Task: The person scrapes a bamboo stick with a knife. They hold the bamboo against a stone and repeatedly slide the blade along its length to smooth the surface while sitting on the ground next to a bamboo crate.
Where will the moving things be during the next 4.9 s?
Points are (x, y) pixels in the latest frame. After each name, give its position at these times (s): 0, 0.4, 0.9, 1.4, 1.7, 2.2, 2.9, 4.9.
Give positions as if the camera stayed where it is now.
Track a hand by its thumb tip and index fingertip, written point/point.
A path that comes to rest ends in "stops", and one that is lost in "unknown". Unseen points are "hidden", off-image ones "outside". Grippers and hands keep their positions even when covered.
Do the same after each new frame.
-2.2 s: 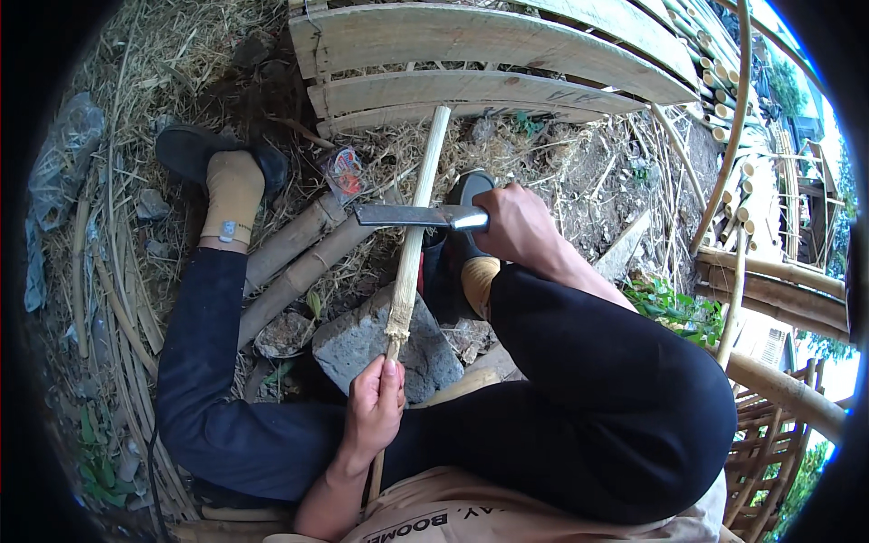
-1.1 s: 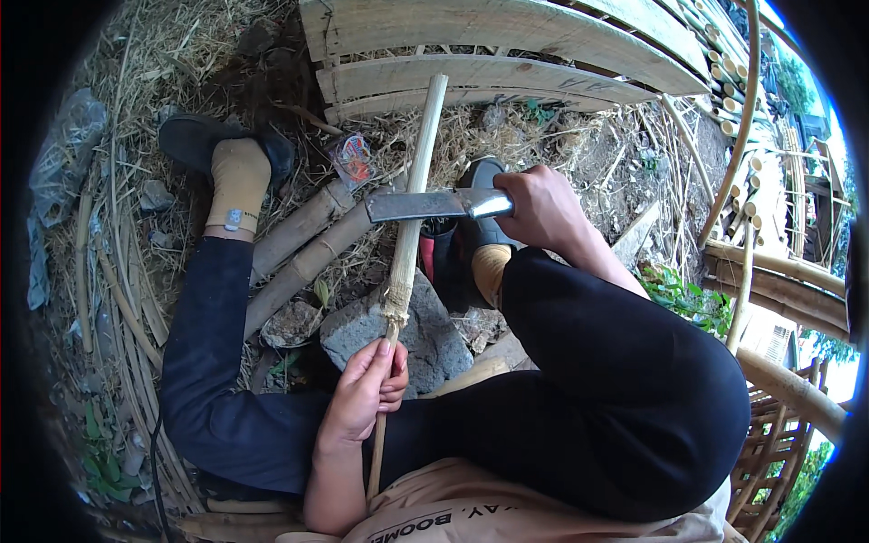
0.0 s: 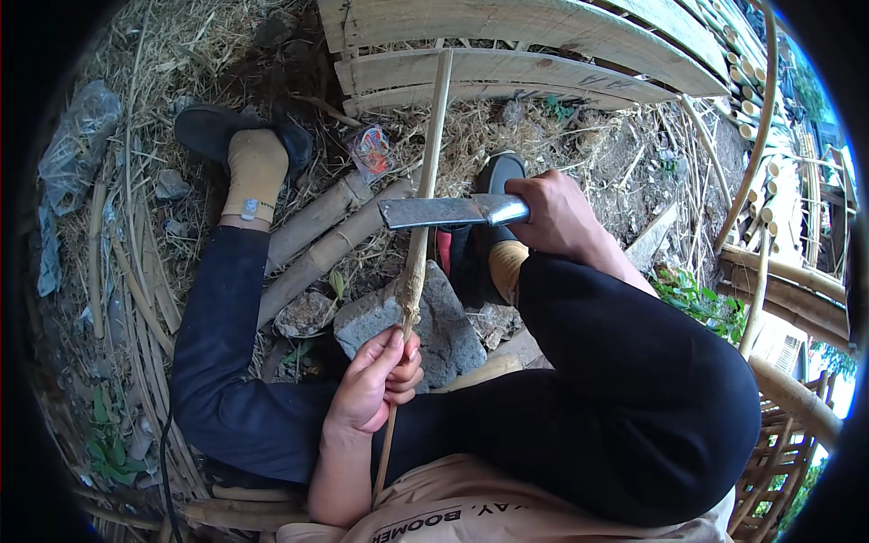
pale bamboo stick: (417, 255) (431, 262) (434, 270) (430, 270) (425, 257) (423, 256) (422, 257) (434, 257)
metal knife with shiny handle: (472, 210) (473, 223) (483, 202) (493, 154) (470, 211) (457, 232) (449, 221) (520, 117)
left hand: (400, 330)/(408, 356) (413, 332)/(423, 362) (421, 347)/(433, 378) (419, 347)/(429, 376) (411, 336)/(423, 365) (407, 326)/(421, 352) (403, 324)/(413, 355) (418, 330)/(427, 361)
right hand: (516, 217)/(515, 208) (515, 225)/(511, 213) (524, 206)/(523, 195) (535, 178)/(541, 172) (514, 219)/(528, 208) (509, 228)/(508, 215) (500, 216)/(501, 202) (551, 138)/(549, 132)

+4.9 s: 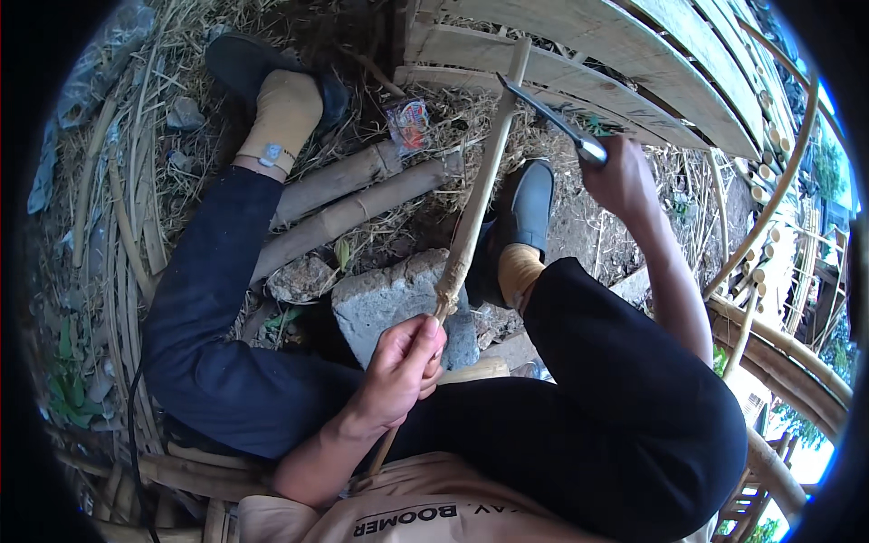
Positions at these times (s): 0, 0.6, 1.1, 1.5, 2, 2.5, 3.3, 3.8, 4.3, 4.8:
pale bamboo stick: (463, 247) (464, 251) (474, 260) (462, 250) (425, 239) (439, 236) (437, 241) (449, 247) (452, 246) (447, 251)
metal knife with shiny handle: (568, 130) (514, 211) (564, 153) (540, 198) (484, 218) (498, 187) (489, 210) (543, 141) (511, 192) (514, 181)
left hand: (432, 320)/(435, 353) (431, 320)/(431, 357) (441, 327)/(437, 360) (431, 324)/(431, 358) (408, 306)/(411, 336) (416, 316)/(419, 347) (417, 316)/(418, 347) (423, 326)/(424, 355) (427, 321)/(432, 352) (428, 329)/(425, 359)
right hand: (593, 158)/(591, 152) (546, 219)/(547, 211) (595, 178)/(593, 172) (574, 212)/(576, 208) (527, 233)/(528, 214) (532, 198)/(524, 178) (530, 214)/(526, 202) (563, 173)/(561, 164) (543, 210)/(541, 196) (553, 190)/(546, 170)

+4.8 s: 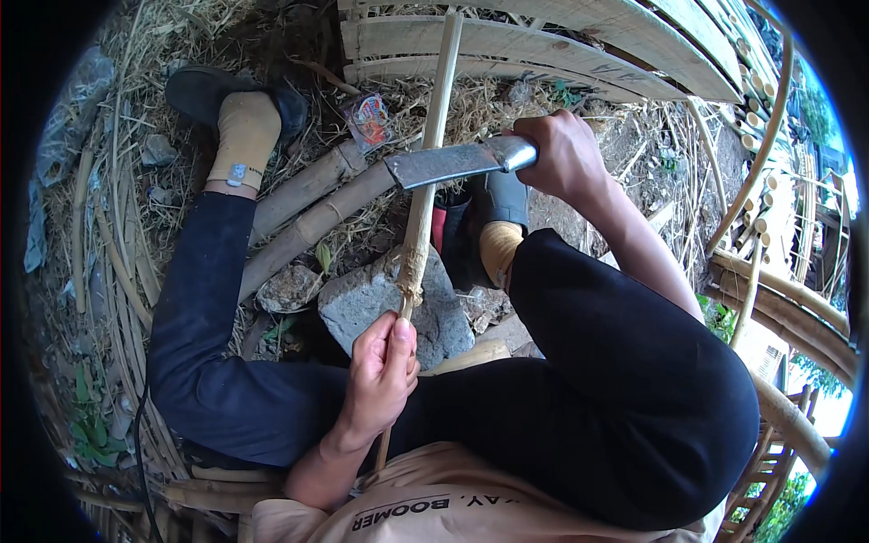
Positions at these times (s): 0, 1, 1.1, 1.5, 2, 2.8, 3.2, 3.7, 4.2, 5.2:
pale bamboo stick: (417, 239) (421, 246) (425, 250) (438, 252) (446, 259) (438, 257) (441, 259) (452, 272) (471, 283) (468, 273)
metal knife with shiny handle: (482, 157) (487, 165) (505, 128) (494, 178) (534, 103) (518, 120) (534, 104) (559, 106) (644, 137) (622, 131)
left hand: (407, 320)/(409, 351) (407, 334)/(412, 361) (414, 339)/(418, 364) (418, 332)/(420, 360) (424, 347)/(420, 368) (416, 348)/(418, 374) (418, 347)/(420, 376) (427, 353)/(426, 383) (436, 369)/(430, 391) (430, 356)/(425, 379)
right hand: (524, 160)/(514, 142) (524, 162)/(518, 145) (545, 137)/(543, 125) (533, 184)/(531, 172) (570, 124)/(568, 116) (556, 138)/(554, 128) (574, 125)/(574, 111) (591, 128)/(587, 111) (652, 154)/(649, 145) (641, 160)/(638, 151)

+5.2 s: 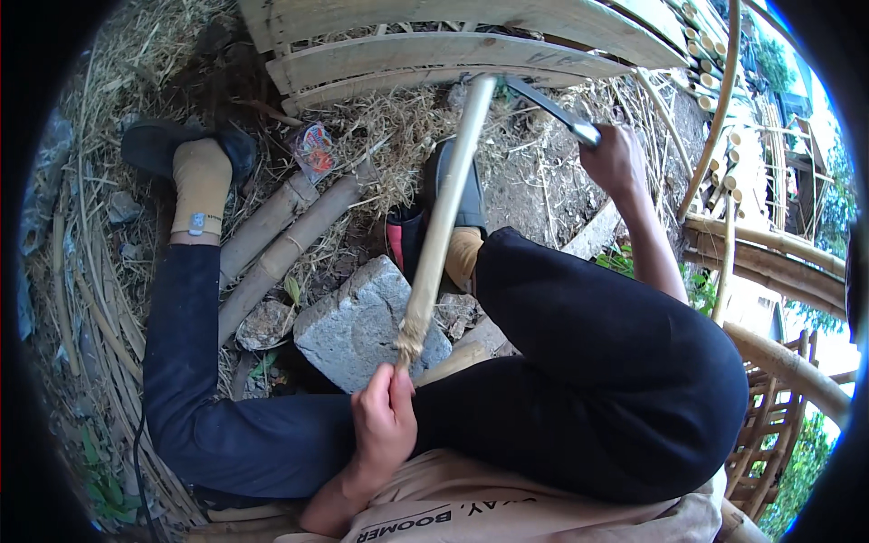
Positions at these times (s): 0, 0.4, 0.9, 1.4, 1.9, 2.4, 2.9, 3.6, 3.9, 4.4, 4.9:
pale bamboo stick: (426, 285) (391, 276) (364, 251) (346, 261) (337, 263) (344, 252) (332, 250) (343, 257) (343, 255) (340, 255) (350, 257)
metal knife with shiny handle: (565, 115) (517, 139) (465, 211) (406, 215) (432, 163) (401, 190) (400, 197) (390, 191) (392, 192) (405, 175) (438, 117)
left hand: (403, 371)/(403, 394) (382, 351)/(392, 378) (362, 339)/(370, 355) (346, 337)/(352, 346) (345, 322)/(341, 322) (352, 300)/(345, 302) (339, 296)/(344, 309) (348, 318)/(339, 306) (347, 316)/(337, 312) stops
right hand: (588, 142)/(583, 133) (535, 160)/(539, 155) (520, 182)/(534, 165) (471, 204)/(488, 173) (467, 181)/(502, 154) (429, 208)/(451, 186) (434, 213)/(451, 188) (414, 214)/(437, 189) (426, 202)/(441, 187) (461, 172)/(461, 160) (486, 130)/(489, 122)

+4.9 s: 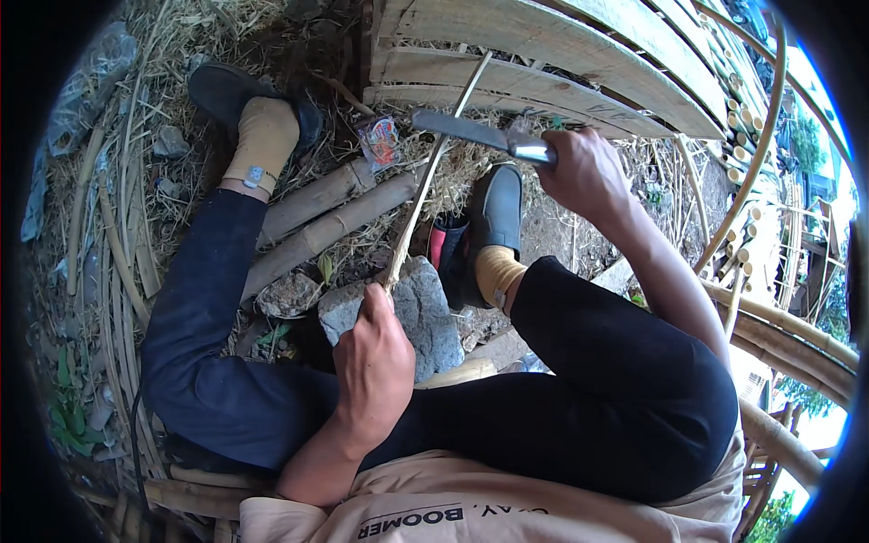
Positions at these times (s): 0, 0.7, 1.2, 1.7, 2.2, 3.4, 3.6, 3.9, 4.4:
metal knife with shiny handle: (506, 141) (468, 180) (533, 110) (470, 194) (536, 129) (499, 157) (475, 183) (469, 180) (515, 121)
right hand: (546, 162)/(549, 157) (522, 176)/(526, 174) (565, 140)/(565, 132) (516, 202)/(517, 192) (563, 148)/(563, 141) (528, 173)/(532, 167) (513, 196)/(516, 187) (515, 189)/(517, 177) (550, 151)/(548, 145)

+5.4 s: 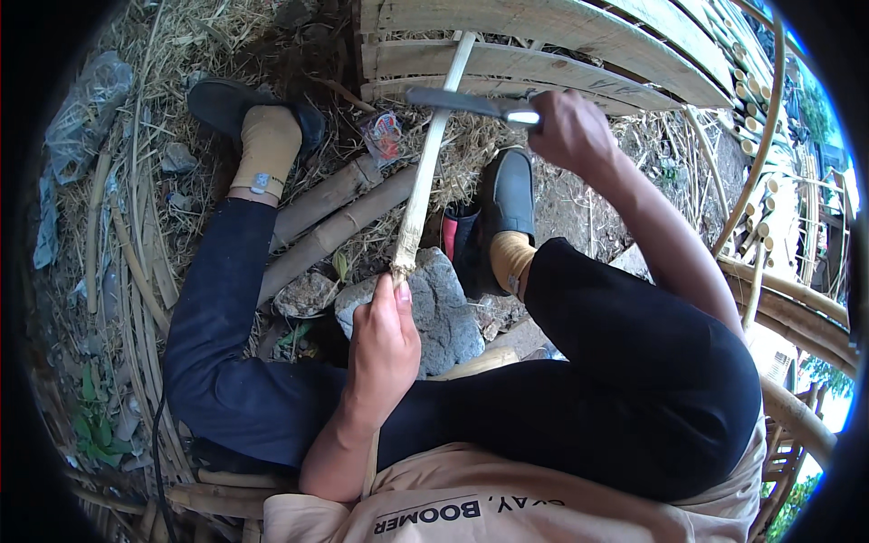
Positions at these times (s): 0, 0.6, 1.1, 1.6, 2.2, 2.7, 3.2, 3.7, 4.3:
pale bamboo stick: (413, 228) (417, 229) (418, 232) (422, 232) (443, 244) (452, 251) (425, 241) (419, 231) (408, 230)
metal knife with shiny handle: (498, 109) (484, 140) (482, 143) (514, 121) (498, 164) (536, 120) (511, 108) (472, 136) (465, 126)
left hand: (407, 289)/(397, 278) (411, 278)/(411, 299) (414, 283)/(410, 300) (415, 284)/(414, 306) (432, 298)/(428, 317) (462, 319)/(440, 338) (437, 299)/(419, 319) (410, 288)/(410, 315) (406, 284)/(402, 301)
right hand: (538, 132)/(540, 126) (521, 156)/(524, 149) (526, 150)/(527, 143) (547, 141)/(547, 132) (537, 167)/(539, 161) (563, 132)/(557, 121) (522, 134)/(541, 133) (501, 165)/(508, 136) (518, 131)/(520, 128)

